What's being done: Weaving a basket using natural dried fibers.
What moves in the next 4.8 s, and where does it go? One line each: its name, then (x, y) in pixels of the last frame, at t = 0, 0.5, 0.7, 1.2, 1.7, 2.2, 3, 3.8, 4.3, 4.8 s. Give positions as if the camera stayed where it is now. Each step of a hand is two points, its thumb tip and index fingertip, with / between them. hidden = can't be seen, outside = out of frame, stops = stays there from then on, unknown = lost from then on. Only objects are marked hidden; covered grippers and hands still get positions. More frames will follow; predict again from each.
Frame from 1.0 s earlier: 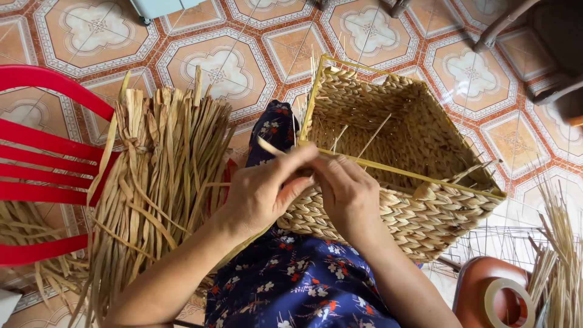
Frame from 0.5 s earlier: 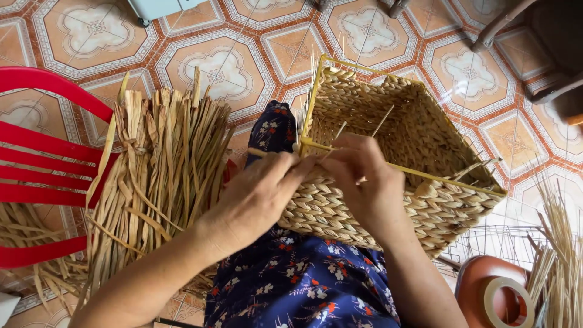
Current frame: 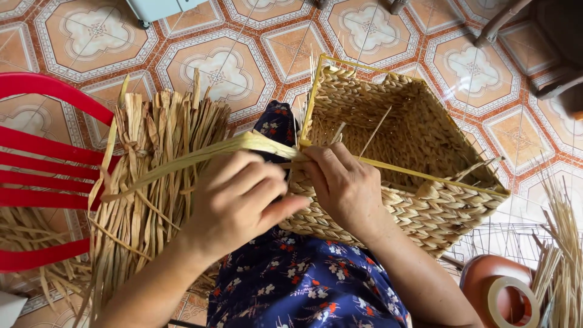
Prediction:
woven rectangular basket: (394, 164) (395, 170) (396, 172) (395, 176) (395, 176) (397, 179) (391, 176) (386, 171) (387, 164) (386, 159)
long yellowish dried fiber strand: (214, 150) (223, 126) (238, 166) (241, 195) (226, 240) (241, 254) (310, 189) (175, 127) (142, 135) (146, 128)
left hand: (305, 203)/(282, 184) (297, 182)/(294, 179) (293, 150)/(303, 147) (304, 160)/(306, 154) (287, 148)/(289, 149) (284, 147)/(286, 144) (240, 129)/(239, 128) (132, 101)/(147, 107) (75, 140)/(114, 127) (295, 185)/(279, 180)
right hand: (305, 162)/(309, 150) (327, 178)/(317, 150) (330, 191)/(319, 156) (346, 187)/(327, 171) (468, 199)/(462, 198) (456, 200)/(443, 203) (449, 199)/(437, 203) (442, 196)/(437, 190) (316, 157)/(296, 112) (309, 150)/(295, 111)

